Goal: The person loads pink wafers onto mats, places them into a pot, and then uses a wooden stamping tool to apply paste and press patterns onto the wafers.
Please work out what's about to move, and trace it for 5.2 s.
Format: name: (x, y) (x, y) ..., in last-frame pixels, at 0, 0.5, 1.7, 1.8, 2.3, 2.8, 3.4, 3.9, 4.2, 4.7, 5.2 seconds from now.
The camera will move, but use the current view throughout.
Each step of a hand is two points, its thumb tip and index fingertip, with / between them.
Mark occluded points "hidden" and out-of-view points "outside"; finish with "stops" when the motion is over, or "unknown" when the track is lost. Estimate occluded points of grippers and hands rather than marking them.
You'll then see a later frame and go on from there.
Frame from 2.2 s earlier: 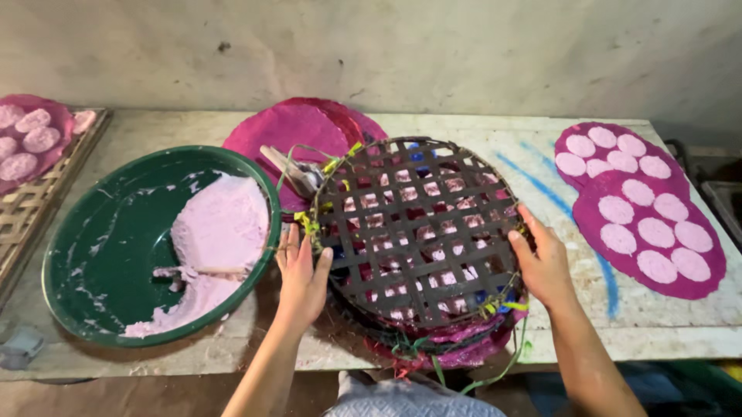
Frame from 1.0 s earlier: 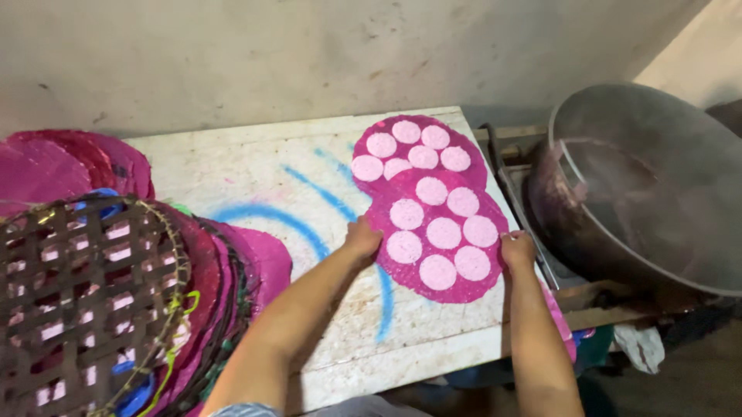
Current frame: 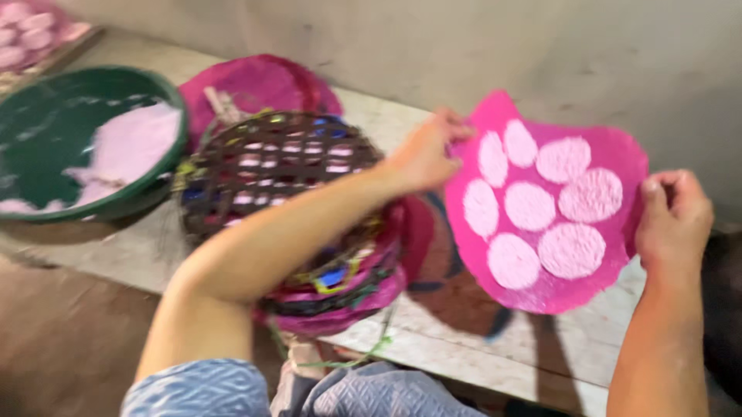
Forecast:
stack of woven steamer trays with string handles: (284, 185) (284, 185) (284, 185) (284, 185) (284, 185) (284, 185) (284, 185) (322, 293) (308, 291) (305, 289) (263, 267)
pink mat with eight wafers: (539, 208) (324, 196) (273, 190) (273, 190) (273, 190) (273, 190) hidden hidden hidden hidden hidden
pink mat with nine wafers: (570, 200) (570, 200) (574, 226) (571, 227) (576, 194) (397, 134) (332, 190) (332, 190) (332, 190) (332, 190) (304, 186)
left hand: (456, 160)/(473, 134) (212, 188)/(217, 157) (509, 201)/(505, 189) (516, 180)/(505, 179) (546, 132)/(542, 132) (291, 80)/(286, 75) (178, 218)/(178, 213) (236, 162)/(249, 171) (257, 137)/(269, 152) (252, 118)/(260, 123) (268, 52)/(282, 55)
right hand: (650, 183)/(647, 191) (397, 155)/(400, 159) (637, 244)/(650, 252) (632, 246)/(640, 255) (657, 179)/(658, 184) (499, 72)/(493, 76) (464, 186)/(464, 187) (381, 320)/(379, 311) (393, 333)/(390, 324) (391, 340)/(388, 331) (362, 296)/(350, 288)

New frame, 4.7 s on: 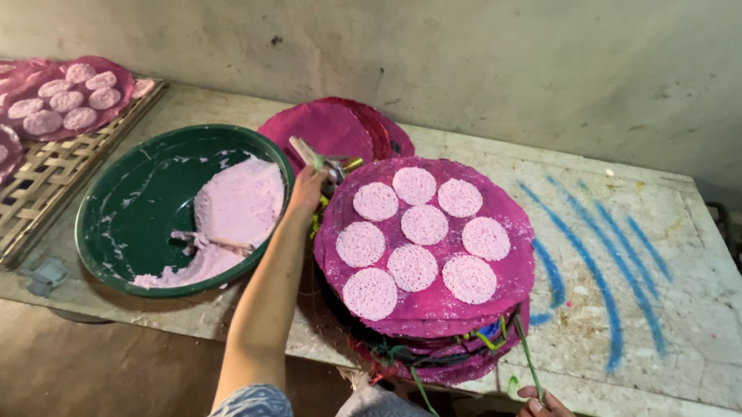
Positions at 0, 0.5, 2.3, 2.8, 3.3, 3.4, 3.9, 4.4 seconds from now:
stack of woven steamer trays with string handles: (427, 342) (430, 340) outside outside outside outside stops
pink mat with nine wafers: (424, 237) (427, 240) outside outside outside outside stops
left hand: (328, 166)/(333, 169) (369, 107)/(378, 108) outside outside unknown
right hand: (519, 381)/(508, 371) (531, 356)/(513, 348) outside outside outside outside outside outside

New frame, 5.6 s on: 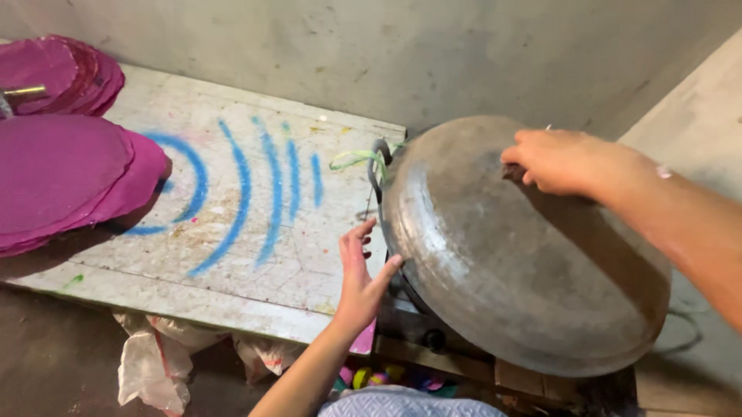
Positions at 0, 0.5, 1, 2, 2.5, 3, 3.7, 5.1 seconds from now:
large metal pot lid: (524, 243) (488, 233) (485, 229) hidden hidden hidden hidden hidden
stack of empty pink mats: (64, 180) (64, 180) (64, 180) (64, 180) (67, 224) (81, 220) (120, 197) (120, 197)
single empty pink mat: hidden hidden hidden (159, 188) (188, 215) (176, 141) (46, 200) (101, 190)
small ring mold: hidden hidden hidden outside outside outside outside (72, 236)
wooden dough press: (9, 100) (9, 100) (9, 100) (9, 100) (9, 100) (9, 100) (9, 100) outside
left hand: (399, 259)/(372, 220) (391, 258)/(364, 223) (346, 286)/(341, 258) (65, 364)/(68, 349) outside (25, 250)/(7, 234) outside outside
right hand: (527, 182)/(507, 169) (499, 185)/(490, 172) (528, 197)/(544, 142) (169, 323)/(167, 310) (210, 234)/(213, 237) (173, 136)/(186, 123) (30, 269)/(40, 255) outside

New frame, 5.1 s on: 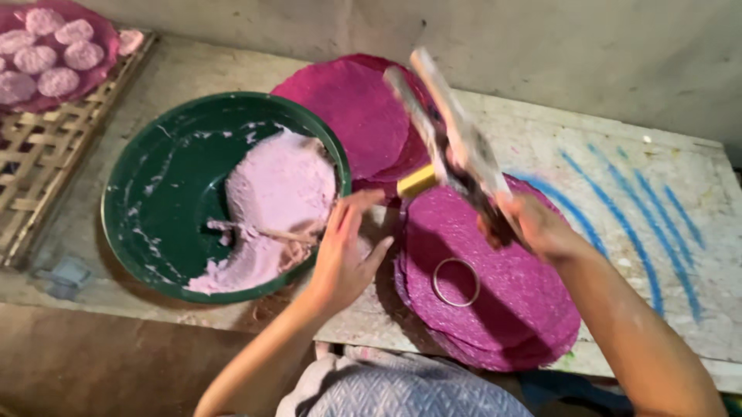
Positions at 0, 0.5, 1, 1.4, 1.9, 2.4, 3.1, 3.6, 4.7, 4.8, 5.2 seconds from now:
wooden dough press: (458, 156) (363, 353) (227, 295) (300, 236) (122, 157) (105, 138) (116, 152) (113, 147) (101, 146) (100, 146) (93, 142)
dough-covered spatula stick: (262, 232) (262, 232) (262, 232) (262, 232) (247, 209) (225, 94) (222, 103) (214, 94) (215, 240) (172, 230) (142, 237)
left hand: (390, 242)/(381, 200) (361, 337)/(368, 318) (238, 290)/(257, 264) (294, 278)/(318, 259) (149, 174)/(132, 152) (131, 150)/(115, 127) (141, 164)/(127, 137) (138, 160)/(124, 136) (129, 154)/(108, 126) stops
right hand: (501, 191)/(483, 218) (444, 373)/(426, 313) (381, 321)/(387, 309) (385, 155)/(365, 130) (289, 213)/(294, 210) (256, 100)/(267, 101) (264, 100)/(264, 104) (261, 105)/(250, 100) (276, 254)/(257, 246) (227, 248)/(198, 230) (183, 257)/(185, 256)

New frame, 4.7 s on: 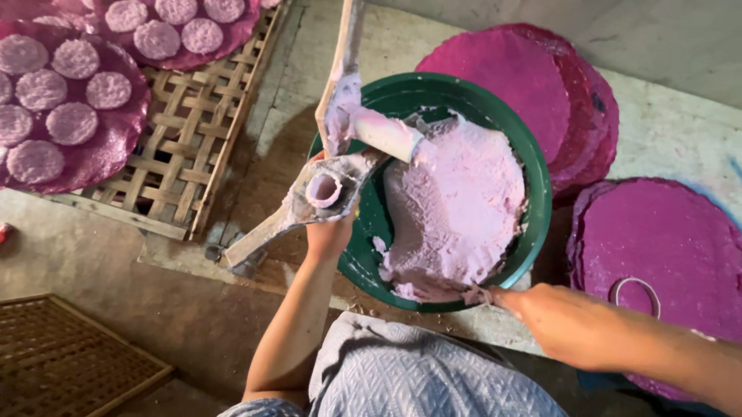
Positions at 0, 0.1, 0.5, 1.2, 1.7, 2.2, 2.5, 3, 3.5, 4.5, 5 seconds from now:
wooden dough press: (330, 174) (330, 174) (326, 171) (325, 173) (331, 170) (343, 166) (416, 210) (408, 187) (387, 166) (389, 142) (413, 132)
dough-covered spatula stick: (470, 295) (458, 296) (396, 289) (410, 294) (409, 290) (486, 282) (451, 263) (516, 284) (528, 219) (557, 111) (498, 162)
left hand: (358, 185)/(336, 152) (356, 186)/(336, 152) (354, 185)/(334, 151) (352, 180)/(338, 151) (355, 181)/(343, 152) (350, 155)/(335, 119) (413, 243)/(426, 206) (418, 220)/(422, 203) (412, 188)/(413, 156) (408, 157)/(409, 122) (419, 155)/(412, 76)
right hand: (536, 318)/(486, 293) (503, 314)/(454, 284) (442, 311)/(423, 300) (466, 315)/(454, 309) (459, 309)/(460, 307) (545, 293)/(528, 272) (486, 255)/(471, 242) (583, 269)/(540, 231) (574, 270)/(548, 223) (527, 212)/(522, 179) (485, 209)/(475, 215)

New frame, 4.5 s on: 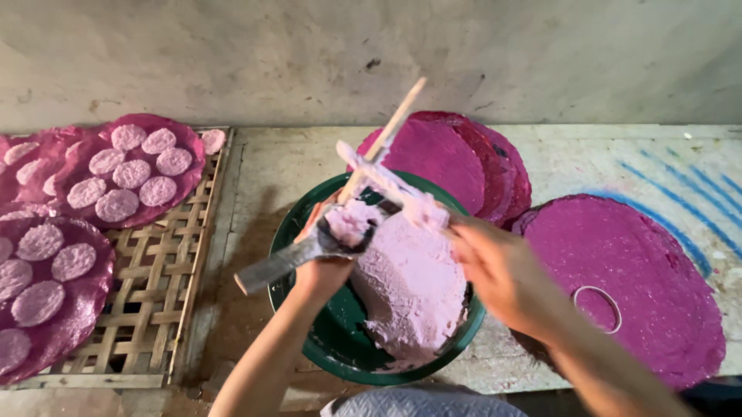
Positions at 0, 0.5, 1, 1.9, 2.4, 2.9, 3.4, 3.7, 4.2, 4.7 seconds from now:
wooden dough press: (342, 226) (358, 212) (343, 215) (375, 212) (388, 217) (390, 225) (330, 212) (345, 228) (345, 229) (264, 227)
dough-covered spatula stick: (400, 193) (414, 214) (452, 187) (441, 229) (440, 204) (416, 215) (465, 219) (458, 207) (425, 202) (442, 215)
left hand: (361, 233)/(353, 205) (370, 228)/(342, 171) (330, 251)/(341, 238) (395, 258)/(394, 251) (408, 267)/(409, 243) (406, 271)/(406, 229) (341, 261)/(344, 218) (342, 279)/(352, 227) (332, 283)/(349, 257) (285, 266)/(285, 253)
right hand: (462, 250)/(449, 225) (441, 256)/(435, 264) (500, 228)/(489, 212) (465, 273)/(462, 268) (460, 257)/(456, 251) (430, 252)/(428, 250) (478, 259)/(475, 272) (487, 246)/(477, 227) (449, 254)/(433, 247) (481, 256)/(475, 238)

